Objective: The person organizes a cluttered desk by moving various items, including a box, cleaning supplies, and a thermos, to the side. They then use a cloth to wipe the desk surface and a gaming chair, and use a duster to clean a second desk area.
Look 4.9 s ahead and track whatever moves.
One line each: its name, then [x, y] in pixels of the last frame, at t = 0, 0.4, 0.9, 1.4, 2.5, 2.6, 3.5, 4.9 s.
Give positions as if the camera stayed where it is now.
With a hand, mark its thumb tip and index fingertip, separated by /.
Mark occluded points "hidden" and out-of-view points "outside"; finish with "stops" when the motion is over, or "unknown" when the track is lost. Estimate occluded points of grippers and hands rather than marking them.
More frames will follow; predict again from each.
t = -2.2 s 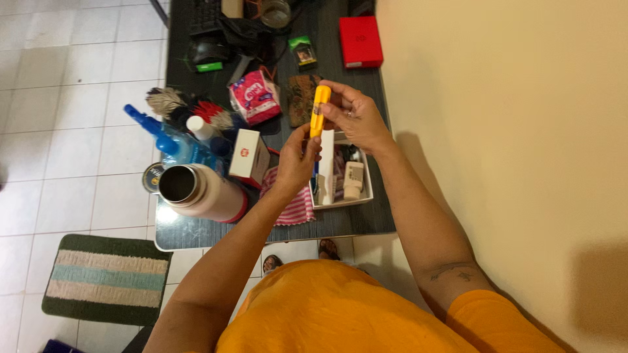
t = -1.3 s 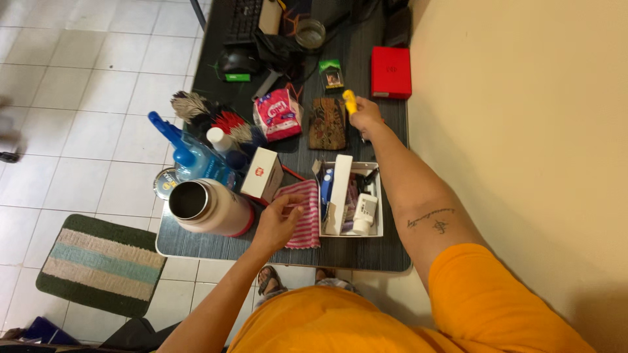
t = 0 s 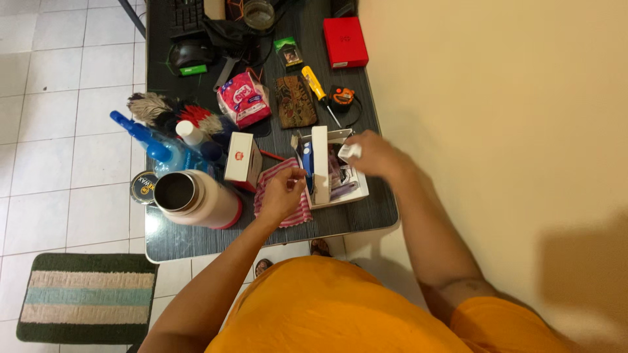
small white pill bottle: [350, 151] [343, 150] [327, 168] [302, 181] [345, 149] stops
orange and black tape measure: [341, 97] [341, 97] [341, 97] [341, 97] [341, 97] [341, 97] [341, 97] [382, 57]
long narrow white box: [321, 165] [321, 165] [321, 165] [321, 165] [325, 153] [330, 153] [320, 154] [320, 154]
left hand: [304, 181]/[304, 173] [321, 175]/[315, 152] [333, 175]/[319, 156] [303, 186]/[293, 171] [330, 196]/[323, 163] [332, 197]/[330, 165] [283, 201]/[282, 185] [302, 187]/[300, 176]
right hand: [350, 160]/[347, 144] [342, 154]/[343, 138] [356, 136]/[353, 123] [355, 146]/[354, 144] [337, 141]/[335, 121] [326, 131]/[323, 107] [273, 151]/[275, 146] [402, 51]/[386, 33]

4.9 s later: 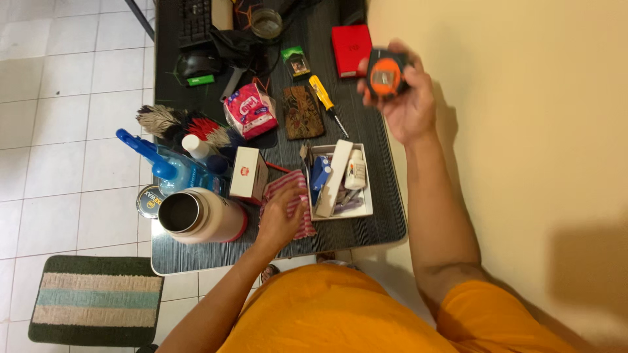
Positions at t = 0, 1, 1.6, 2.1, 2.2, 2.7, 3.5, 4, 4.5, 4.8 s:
yellow-handled screwdriver: [325, 100] [325, 100] [325, 100] [325, 100] [319, 94] [333, 79] [313, 185] [306, 178] [309, 168] [309, 168]
orange and black tape measure: [387, 76] [342, 192] [341, 198] stops
left hand: [305, 203]/[303, 191] [294, 216]/[297, 203] [301, 213]/[304, 201] [295, 197]/[294, 182] [287, 199]/[288, 184] [295, 190]/[295, 178] [313, 213]/[319, 204] [333, 226]/[321, 189] [310, 201]/[302, 199] [305, 188]/[302, 186]
right hand: [407, 70]/[391, 50] [334, 194]/[339, 178] [341, 181]/[329, 174] [324, 109]/[332, 99] [320, 108]/[330, 94] [338, 93]/[334, 76] [322, 194]/[317, 184] [335, 112]/[337, 99] [340, 138]/[339, 142] [355, 133]/[351, 135]

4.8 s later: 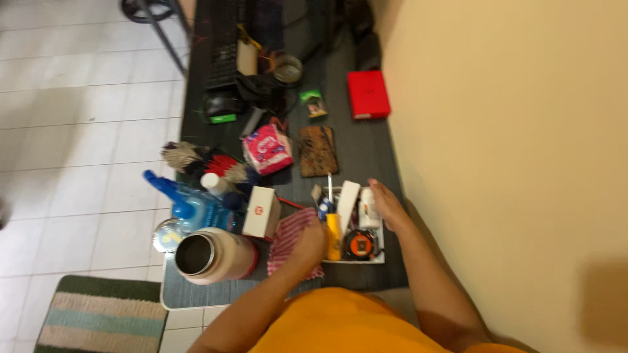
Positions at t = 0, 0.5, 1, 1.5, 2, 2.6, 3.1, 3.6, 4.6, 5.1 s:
yellow-handled screwdriver: [333, 227] [348, 138] [359, 72] [355, 86] stops
small white pill bottle: [369, 208] [385, 115] [390, 56] [386, 66] [386, 66] [386, 66] [386, 66] hidden hidden hidden
orange and black tape measure: [360, 245] [379, 154] [386, 82] [382, 89] [382, 89] [382, 89] hidden hidden hidden hidden
open white cardboard box: [350, 226] [364, 144] [371, 91] [366, 95] stops
long narrow white box: [346, 207] [357, 119] [369, 60] [368, 67] [368, 67] [368, 67] [368, 67] hidden hidden hidden
brown patterned wallet: [318, 151] [318, 151] [318, 151] [318, 151] [318, 151] [316, 158] [365, 123] [374, 75] [376, 92] [376, 92]
pink tissue packet: [267, 149] [267, 149] [267, 149] [267, 149] [267, 149] [267, 149] [267, 149] [267, 149] [270, 138] [347, 118]
left hand: [323, 236]/[320, 233] [335, 153]/[327, 151] [349, 92]/[344, 94] [333, 104]/[329, 105] [291, 111]/[284, 109] [298, 106]/[293, 99] [312, 126]/[304, 125] [311, 113]/[304, 107] [273, 112]/[263, 118] [336, 120]/[319, 102]
right hand: [375, 184]/[370, 184] [420, 169]/[384, 164] [383, 113]/[382, 111] [349, 130]/[349, 125] [309, 123]/[312, 115] [306, 165]/[332, 138] [373, 120]/[384, 105] [364, 87]/[364, 58] [303, 139]/[300, 134] [374, 136]/[371, 132]

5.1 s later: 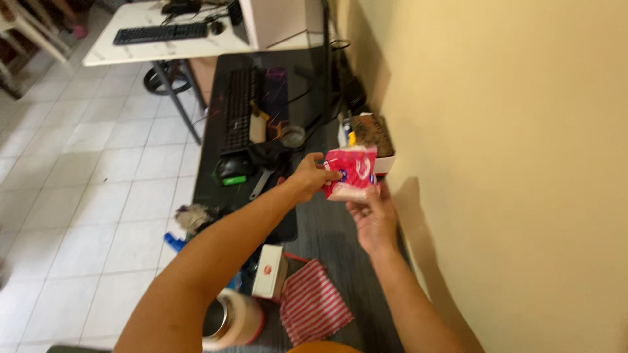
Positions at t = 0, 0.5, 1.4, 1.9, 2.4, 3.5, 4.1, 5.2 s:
pink tissue packet: [350, 174] [378, 123] [383, 132] stops
white and red carton: [270, 273] [270, 273] [270, 273] [259, 284] [355, 199] [381, 170] [379, 179] [379, 179]
cream thermos with pink base: [233, 320] [233, 320] [233, 320] [212, 330] [212, 345] [228, 323] [239, 325] [240, 328]
clear blue bottle with blue cap: [208, 273] [208, 273] [208, 273] [208, 273] [208, 273] [208, 273] [208, 273] [264, 232]
left hand: [341, 175]/[324, 158] [302, 145]/[293, 139] [125, 277]/[101, 250] [241, 346]/[188, 306] outside/[179, 315] [260, 329]/[212, 307] [262, 342]/[224, 308] [173, 298]/[172, 286]
right hand: [375, 189]/[373, 184] [385, 126]/[390, 128] [282, 235]/[275, 220] [258, 301]/[258, 253] [344, 193]/[383, 177] [359, 182]/[402, 176] [296, 283]/[288, 271] [280, 207]/[288, 186]

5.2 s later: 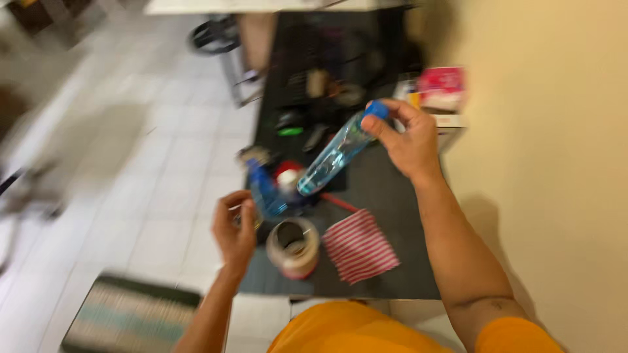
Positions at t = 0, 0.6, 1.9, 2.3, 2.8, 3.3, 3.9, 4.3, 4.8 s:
clear blue bottle with blue cap: [339, 150] [435, 144] [448, 135] stops
blue spray bottle: [265, 192] [265, 192] [267, 182] [270, 153] [423, 151] [455, 148] [460, 152] stops
black jar with gold lettering: [251, 220] [251, 220] [251, 220] [251, 220] [251, 220] [251, 220] [250, 219] [252, 222] [414, 160]
left hand: [249, 201]/[246, 193] [307, 158]/[301, 145] [258, 155]/[259, 146] [260, 121]/[266, 110] [343, 156]/[341, 123] [266, 186]/[258, 171] [255, 241]/[245, 196] [260, 238]/[256, 206] [406, 179]/[409, 137]
right hand: [364, 121]/[371, 105] [443, 125]/[458, 121] [310, 178]/[301, 168] [294, 169]/[288, 134] [403, 163]/[421, 150] [440, 159]/[471, 154] [422, 167]/[432, 162] [386, 214]/[386, 208] [429, 219]/[433, 211]

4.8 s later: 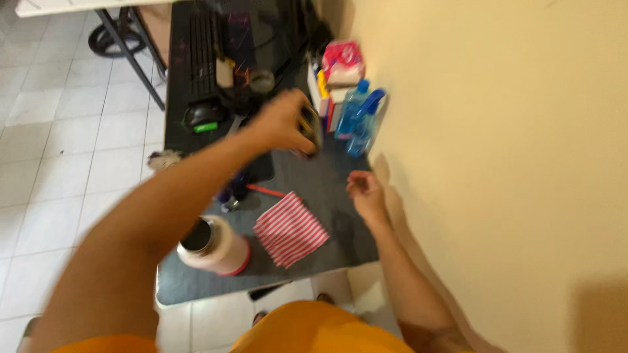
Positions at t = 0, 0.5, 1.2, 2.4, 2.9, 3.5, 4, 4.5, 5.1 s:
cream thermos with pink base: [214, 245] [214, 245] [214, 245] [214, 245] [214, 245] [214, 245] [214, 245] [214, 245] [199, 233]
black jar with gold lettering: [309, 128] [368, 148] [372, 148] [372, 148] [374, 139] [367, 145] [366, 151] stops
small bottle with white cap: [208, 175] [208, 175] [208, 175] [268, 148] [339, 125] stops
small bottle with round navy cap: [228, 197] [228, 197] [228, 197] [314, 155] [345, 139] [350, 141] stops
pink striped cloth: [290, 229] [290, 229] [290, 229] [290, 229] [290, 229] [290, 229] [290, 229] [290, 229] [281, 218]
left hand: [309, 149]/[305, 108] [369, 165]/[359, 138] [366, 156]/[366, 135] [267, 147]/[269, 134] [337, 131]/[341, 119] [345, 158]/[335, 141] [309, 137]/[306, 124] [175, 186]/[172, 178] [233, 246]/[188, 222]
right hand: [350, 183]/[352, 175] [373, 192]/[373, 182] [357, 175]/[362, 153] [308, 160]/[313, 141] [343, 142]/[352, 126] [359, 142]/[369, 124] [327, 147]/[327, 138] [272, 195]/[271, 179] [265, 247]/[263, 210]

